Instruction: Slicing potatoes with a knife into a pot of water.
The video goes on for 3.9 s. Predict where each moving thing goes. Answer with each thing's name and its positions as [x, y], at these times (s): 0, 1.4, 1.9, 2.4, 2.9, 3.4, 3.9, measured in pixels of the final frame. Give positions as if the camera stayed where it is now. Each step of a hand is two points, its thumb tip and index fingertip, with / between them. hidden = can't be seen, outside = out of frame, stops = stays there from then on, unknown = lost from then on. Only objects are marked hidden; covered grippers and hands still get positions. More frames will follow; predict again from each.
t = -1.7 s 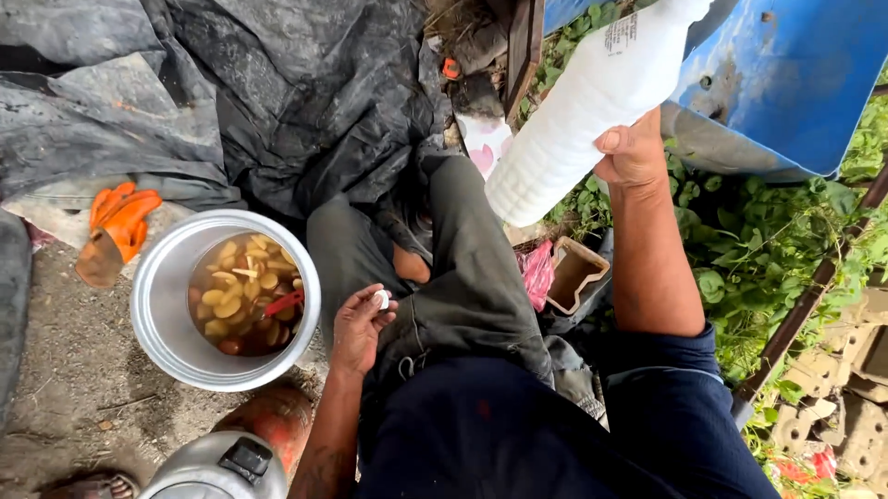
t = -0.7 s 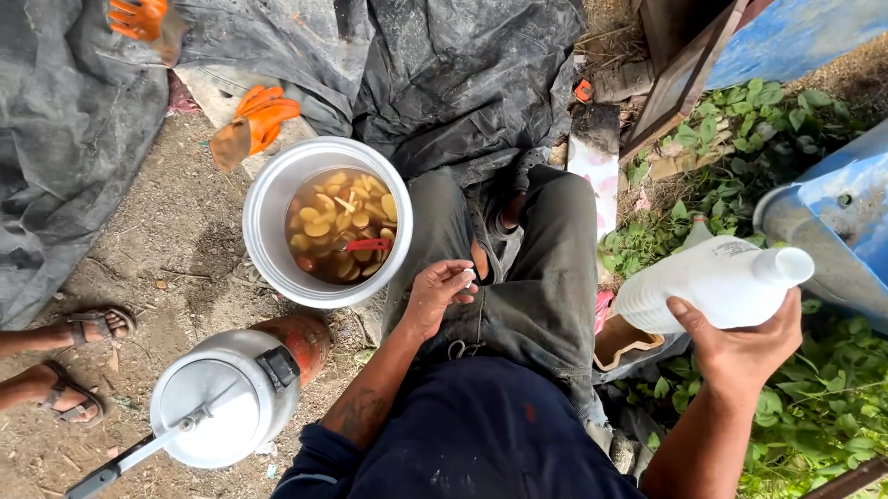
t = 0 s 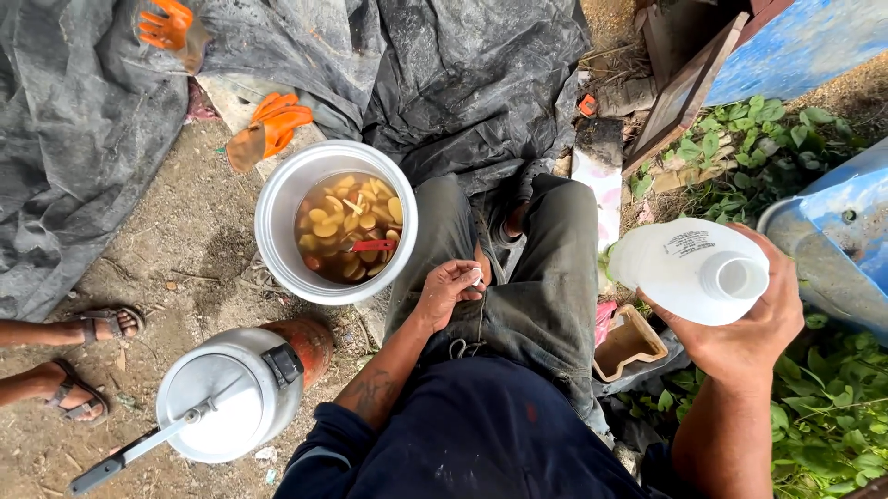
white plastic bottle: [690, 269] outside outside [679, 321] [574, 325] [575, 339] [588, 356]
small white bottle cap: [476, 276] hidden hidden [432, 270] [562, 288] [567, 325] [592, 334]
right hand: [649, 281]/[730, 239] outside outside [721, 352]/[708, 284] [549, 350]/[591, 293] [565, 370]/[589, 302] [579, 389]/[586, 317]

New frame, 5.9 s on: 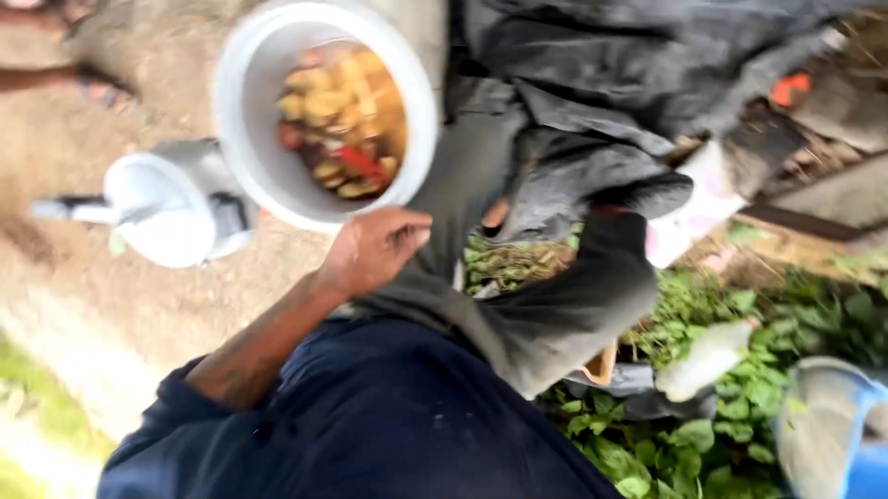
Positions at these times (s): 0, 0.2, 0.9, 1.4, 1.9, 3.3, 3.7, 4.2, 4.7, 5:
red-handled knife: [350, 155] [350, 155] [368, 127] [370, 114] [372, 112] [379, 122] [369, 113] [370, 122] [373, 118] [370, 105]
yellow potato piece: hidden hidden hidden [364, 86] [374, 110] [376, 113] [365, 113] [373, 114] stops
left hand: [423, 235]/[425, 221] [333, 196]/[330, 188] [353, 114]/[356, 103] [359, 97]/[359, 88] [368, 100]/[380, 92] [361, 90]/[380, 95] [344, 87]/[373, 92] [354, 89]/[377, 91] [353, 94]/[380, 94] [349, 95]/[378, 96]

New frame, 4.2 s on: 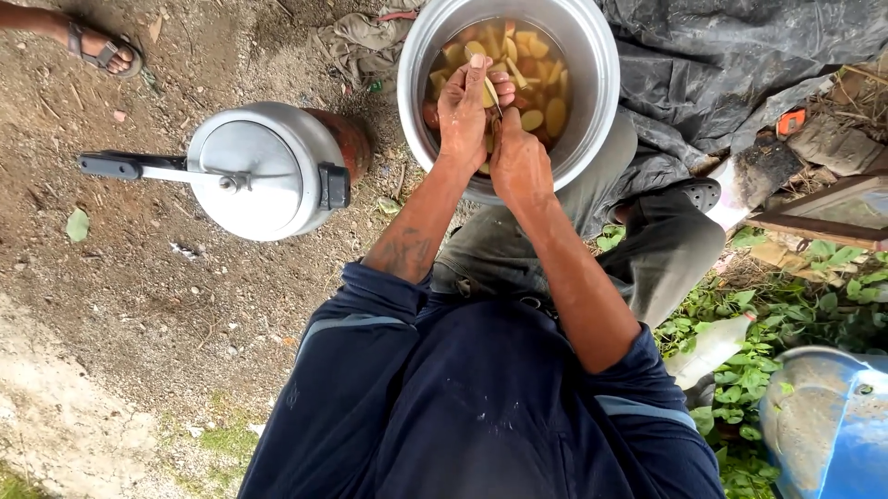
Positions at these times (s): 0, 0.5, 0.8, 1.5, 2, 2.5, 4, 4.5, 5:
red-handled knife: [495, 103] [494, 97] [498, 82] [493, 106] [498, 109] [489, 99] [484, 105] [490, 102] [495, 122]
left hand: [475, 60]/[492, 64] [468, 65]/[491, 67] [459, 65]/[482, 68] [471, 61]/[493, 62] [466, 63]/[491, 67] [450, 62]/[492, 65] [443, 58]/[495, 59] [457, 57]/[506, 47] [476, 61]/[517, 67]
right hand: [495, 125]/[505, 124] [490, 131]/[502, 119] [503, 120]/[511, 121] [491, 130]/[502, 127] [496, 137]/[508, 122] [498, 129]/[505, 127] [496, 136]/[501, 131] [495, 138]/[500, 140] [493, 146]/[504, 135]

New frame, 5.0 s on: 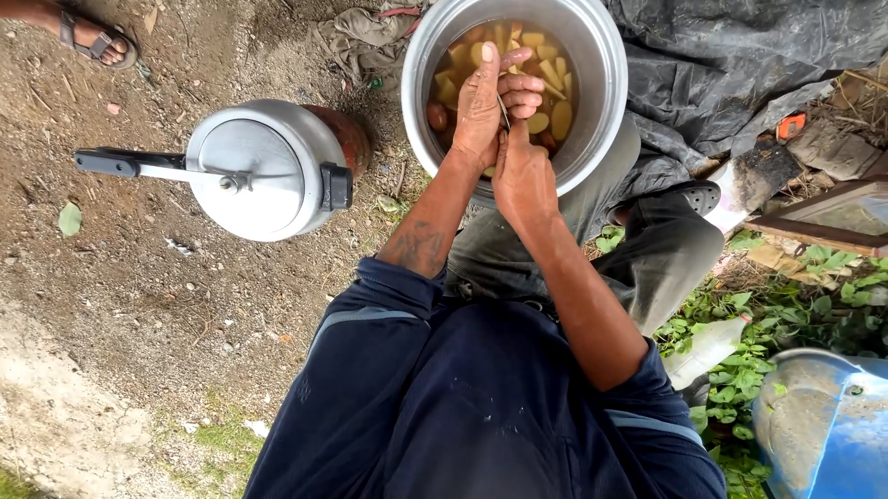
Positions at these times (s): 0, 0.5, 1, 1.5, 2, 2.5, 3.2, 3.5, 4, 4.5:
red-handled knife: [504, 114] [506, 93] [508, 74] [578, 24] [645, 55] [614, 54] [595, 41] [561, 50] [544, 58] [549, 33]
yellow potato piece: [483, 76] [475, 64] [469, 55] [531, 41] hidden hidden hidden hidden hidden hidden
left hand: [484, 50]/[527, 55] [466, 66]/[479, 51] [479, 31]/[480, 16] [530, 61]/[531, 42] [554, 71]/[553, 63] [534, 79]/[550, 53] [546, 47]/[545, 51] [530, 22]/[551, 22] [525, 15]/[542, 36] [511, 22]/[532, 23]
right hand: [501, 138]/[513, 126] [475, 158]/[483, 143] [504, 104]/[491, 92] [551, 106]/[548, 101] [630, 62]/[620, 75] [601, 75]/[594, 95] [591, 79]/[588, 94] [564, 88]/[572, 83] [542, 93]/[558, 64] [549, 72]/[556, 77]

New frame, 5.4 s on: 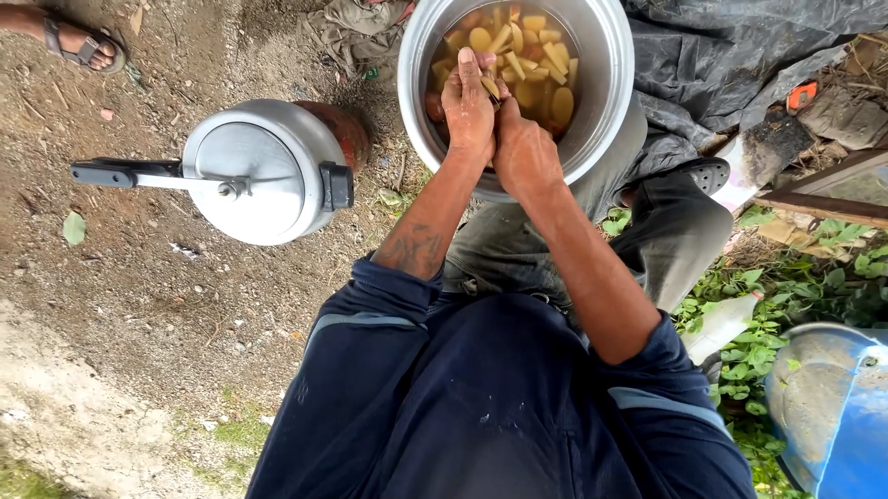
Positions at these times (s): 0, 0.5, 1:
red-handled knife: [494, 97] [509, 62] [503, 88]
left hand: [464, 52]/[491, 62] [465, 53]/[488, 40] [463, 45]/[505, 30]
right hand: [497, 137]/[508, 112] [514, 106]/[519, 106] [510, 122]/[518, 134]

